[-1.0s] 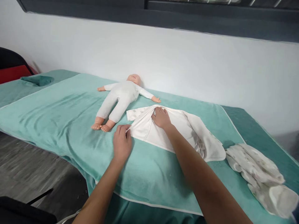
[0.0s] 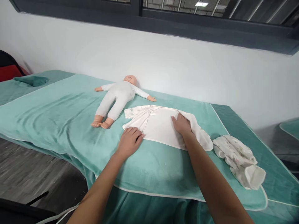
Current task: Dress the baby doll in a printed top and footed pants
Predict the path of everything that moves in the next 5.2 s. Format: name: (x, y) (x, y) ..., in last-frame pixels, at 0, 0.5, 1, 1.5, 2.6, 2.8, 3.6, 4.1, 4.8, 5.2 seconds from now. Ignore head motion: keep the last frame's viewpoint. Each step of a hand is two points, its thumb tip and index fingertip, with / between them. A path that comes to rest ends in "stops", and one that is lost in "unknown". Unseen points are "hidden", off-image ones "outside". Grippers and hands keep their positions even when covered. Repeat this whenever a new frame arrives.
left hand: (143, 135)/(141, 137) (143, 134)/(140, 137) (142, 134)/(140, 137) (142, 134)/(140, 137) (142, 134)/(140, 137) (141, 133)/(140, 137) (141, 133)/(139, 137) (140, 133)/(139, 136) (135, 129)/(137, 125) (132, 129)/(135, 125)
right hand: (173, 116)/(179, 113) (177, 132)/(176, 126) (203, 126)/(207, 131) (212, 124)/(212, 119) (188, 139)/(184, 132) (189, 140)/(191, 136) (190, 142)/(187, 137) (179, 128)/(182, 122) (151, 112)/(154, 108) (144, 128)/(146, 119)

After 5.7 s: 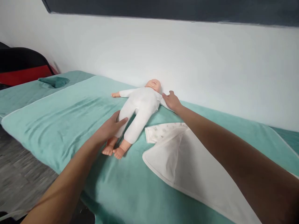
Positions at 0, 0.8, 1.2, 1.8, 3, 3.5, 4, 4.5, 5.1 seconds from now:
baby doll with white cloth body: (142, 103) (198, 132) (209, 153) (213, 159) (224, 165) (232, 171) (225, 158) (210, 156) (207, 152)
printed long-sleeved baby top: (206, 165) (206, 165) (206, 165) (206, 165) (174, 153) (174, 150) (172, 145) (176, 139) (180, 137)
left hand: (127, 116)/(125, 111) (206, 146)/(193, 135) (226, 180)/(207, 161) (211, 165)/(207, 162) (183, 138)/(180, 140) (198, 144)/(194, 144) (204, 134)/(200, 138) (279, 171)/(260, 174) (158, 138)/(158, 125)
right hand: (162, 93)/(168, 93) (214, 94)/(213, 95) (223, 123)/(226, 116) (172, 132)/(172, 125) (183, 135)/(187, 132) (236, 135)/(226, 130) (260, 158)/(246, 146) (247, 165)/(232, 142) (246, 161)/(235, 147)

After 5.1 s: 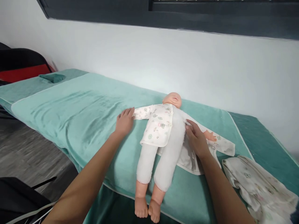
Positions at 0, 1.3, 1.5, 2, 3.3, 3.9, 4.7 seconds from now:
baby doll with white cloth body: (168, 126) (161, 123) (160, 122) (159, 120) (163, 126) (163, 126) (168, 119)
printed long-sleeved baby top: (161, 124) (175, 138) (175, 138) (181, 135) (162, 124) (168, 128) (169, 117)
left hand: (133, 117)/(135, 108) (193, 120)/(196, 119) (188, 118)/(192, 117) (187, 121)/(191, 115) (143, 142)/(147, 132) (168, 109)/(175, 107) (160, 117)/(159, 109)
right hand: (186, 126)/(186, 121) (220, 126)/(215, 129) (203, 133)/(207, 139) (224, 125)/(209, 123) (168, 142)/(164, 141) (174, 103)/(174, 107) unknown

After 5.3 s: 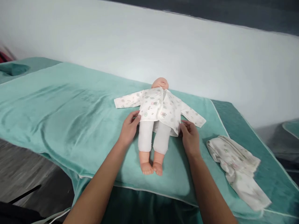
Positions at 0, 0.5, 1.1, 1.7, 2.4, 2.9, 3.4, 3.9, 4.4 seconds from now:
printed baby pants: (237, 168) (214, 162) (185, 155) (181, 162) hidden hidden (116, 209) (125, 199) (146, 193)
left hand: (141, 114)/(142, 111) (137, 143)/(140, 138) (148, 168)/(151, 163) (147, 171)/(149, 159) unknown

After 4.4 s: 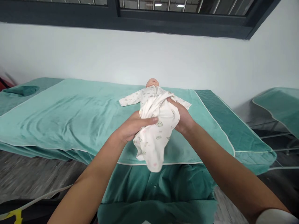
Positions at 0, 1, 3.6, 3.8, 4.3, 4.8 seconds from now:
printed baby pants: (156, 129) (156, 140) (153, 123) (151, 124) stops
left hand: (159, 119)/(160, 112) (160, 125)/(161, 122) (155, 110)/(154, 110) (149, 110)/(149, 110) (153, 105)/(151, 108) (151, 105)/(152, 107)

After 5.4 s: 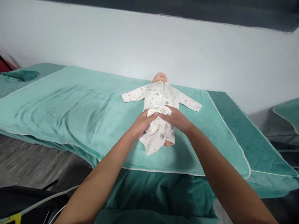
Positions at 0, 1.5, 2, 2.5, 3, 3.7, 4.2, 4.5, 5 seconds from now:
printed baby pants: (157, 129) (158, 144) (157, 142) (156, 133) (156, 129) (156, 128) (157, 126) (156, 127) (155, 127)
left hand: (160, 112)/(160, 113) (150, 137)/(150, 140) (148, 128)/(149, 134) (148, 110)/(144, 121) (147, 109)/(143, 114) (143, 121)/(143, 126) (145, 113)/(143, 117) (145, 120)/(144, 124) (143, 120)/(143, 122)
right hand: (158, 114)/(157, 112) (157, 135)/(159, 132) (158, 130)/(160, 130) (160, 123)/(159, 123) (160, 114)/(159, 115) (156, 124)/(155, 122) (160, 114)/(158, 115) (159, 116)/(159, 116) (159, 121)/(160, 118)

